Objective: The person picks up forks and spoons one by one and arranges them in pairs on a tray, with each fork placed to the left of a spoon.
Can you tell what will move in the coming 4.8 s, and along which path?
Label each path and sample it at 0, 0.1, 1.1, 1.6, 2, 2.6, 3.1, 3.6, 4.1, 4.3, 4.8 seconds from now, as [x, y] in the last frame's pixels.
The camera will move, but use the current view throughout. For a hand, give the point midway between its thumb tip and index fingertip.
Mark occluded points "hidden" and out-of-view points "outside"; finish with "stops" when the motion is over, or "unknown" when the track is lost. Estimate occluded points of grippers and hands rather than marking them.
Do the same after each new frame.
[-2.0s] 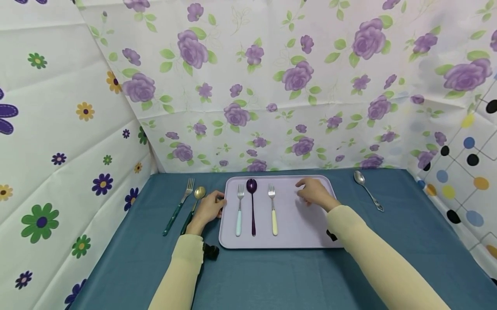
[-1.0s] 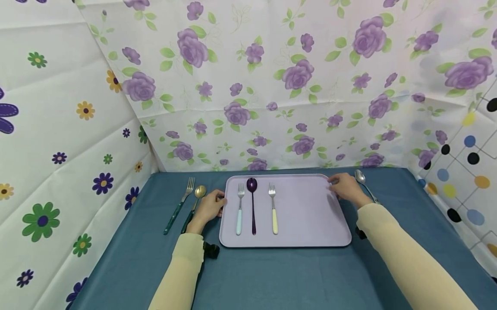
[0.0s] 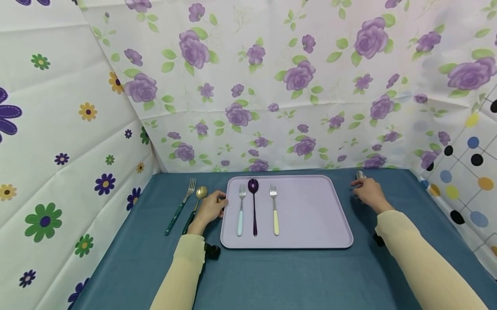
right hand: [348, 187] [351, 186] [364, 186] [362, 188] [361, 189] [360, 190] [360, 190] [361, 191] [362, 191] [361, 188] [356, 187]

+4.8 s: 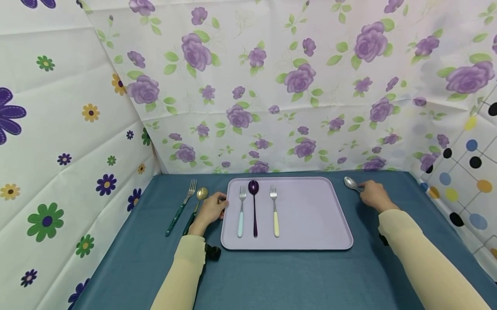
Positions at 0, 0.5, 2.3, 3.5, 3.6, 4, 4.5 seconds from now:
ornate silver spoon: [362, 191] [361, 191] [353, 187] [327, 186] [324, 186] [310, 193] [301, 199]
right hand: [356, 189] [354, 190] [346, 184] [321, 184] [318, 185] [306, 191] [296, 196]

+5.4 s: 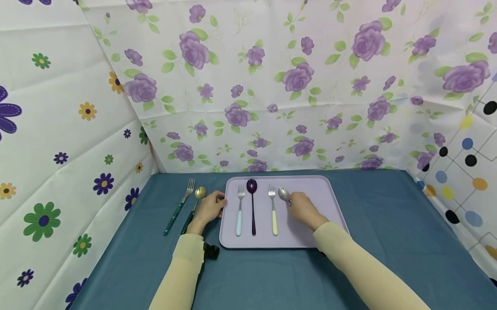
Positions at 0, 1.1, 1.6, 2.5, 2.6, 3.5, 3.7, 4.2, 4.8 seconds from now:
right hand: [287, 204] [279, 209] [279, 210] [299, 186] [302, 184] [321, 182] [322, 184] [330, 189] [330, 195]

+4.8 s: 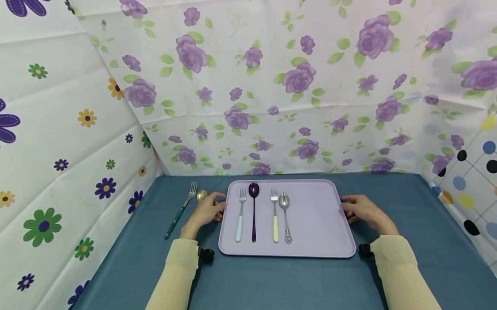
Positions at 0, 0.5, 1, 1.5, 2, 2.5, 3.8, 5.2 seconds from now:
fork with dark green handle: [182, 209] [182, 209] [182, 209] [182, 209] [182, 209] [183, 207] [182, 206] [210, 203]
left hand: [223, 198] [212, 192] [194, 190] [188, 194] [185, 200] [186, 201] [185, 200] [214, 194]

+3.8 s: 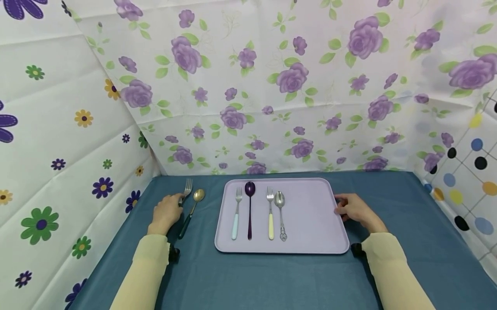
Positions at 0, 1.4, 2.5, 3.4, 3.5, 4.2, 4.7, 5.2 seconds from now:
fork with dark green handle: [179, 205] [206, 202] [231, 200] [244, 198] [246, 198] [263, 199] [278, 201] [288, 201]
left hand: [182, 200] [211, 193] [236, 189] [247, 189] [249, 190] [265, 187] [277, 189] [286, 193]

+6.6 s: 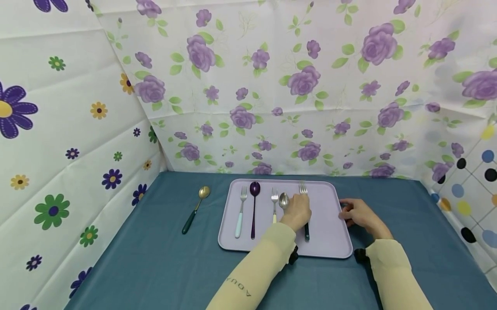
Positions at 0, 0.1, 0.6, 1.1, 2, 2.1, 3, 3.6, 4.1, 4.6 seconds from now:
left hand: [301, 207] [301, 208] [303, 209] [303, 210] [297, 186] [295, 183] [272, 180] [264, 182] [255, 183] [237, 184]

